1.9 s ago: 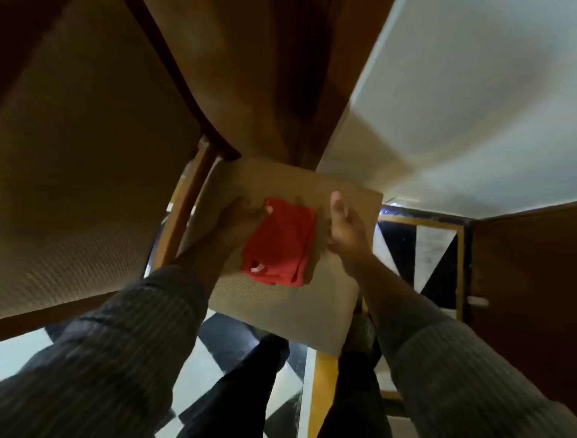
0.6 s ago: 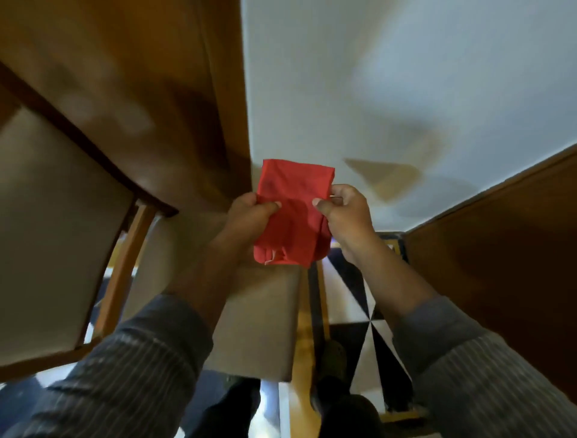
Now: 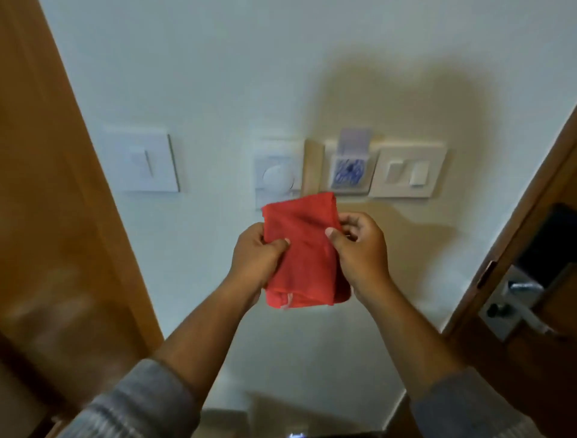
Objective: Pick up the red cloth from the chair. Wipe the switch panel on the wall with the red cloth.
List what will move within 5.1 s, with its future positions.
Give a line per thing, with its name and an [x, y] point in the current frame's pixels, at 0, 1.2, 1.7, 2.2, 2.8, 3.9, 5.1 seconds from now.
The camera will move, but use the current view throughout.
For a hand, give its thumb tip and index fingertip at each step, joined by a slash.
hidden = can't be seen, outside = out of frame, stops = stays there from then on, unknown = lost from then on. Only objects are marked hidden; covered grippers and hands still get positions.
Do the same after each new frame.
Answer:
red cloth: [305, 250] [362, 178] [360, 175] [358, 169] [364, 178] [373, 186] [360, 183]
left hand: [286, 240]/[287, 235] [317, 86]/[299, 29] [304, 86]/[293, 3] [302, 69]/outside stops
right hand: [328, 229]/[334, 219] [310, 189]/[318, 146] [315, 177]/[327, 140] [314, 173]/[319, 137] [324, 191]/[315, 163] [336, 199]/[324, 174] [319, 196]/[312, 166]

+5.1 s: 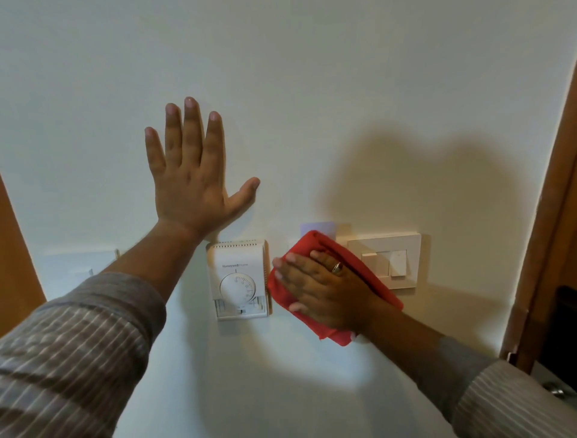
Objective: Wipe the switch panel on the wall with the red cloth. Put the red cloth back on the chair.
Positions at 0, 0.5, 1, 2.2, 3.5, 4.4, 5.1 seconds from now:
red cloth: [329, 286] [327, 274] [347, 287] [347, 290] [321, 278] [324, 288] [322, 307]
left hand: [252, 172]/[207, 110] [253, 173]/[210, 111] [253, 174]/[210, 109] [252, 176]/[208, 112] [254, 176]/[209, 113] [252, 228]/[246, 210] [298, 299]/[301, 290]
right hand: [291, 296]/[278, 265] [286, 272]/[288, 234] [310, 293]/[302, 259] [317, 295]/[299, 273] [288, 267]/[299, 227] [315, 270]/[303, 247] [331, 261]/[344, 262]

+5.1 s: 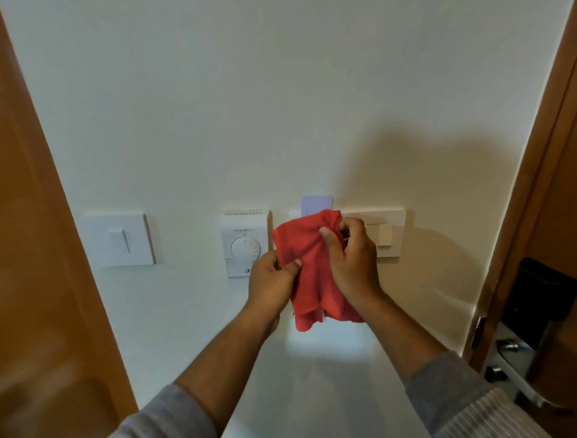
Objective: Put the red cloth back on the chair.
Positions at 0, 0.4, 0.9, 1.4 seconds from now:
red cloth: [316, 268] [238, 319] outside outside
left hand: [296, 262]/[299, 254] [211, 305]/[225, 288] outside outside
right hand: [325, 230]/[336, 231] [269, 261]/[267, 270] [127, 422]/[128, 429] outside

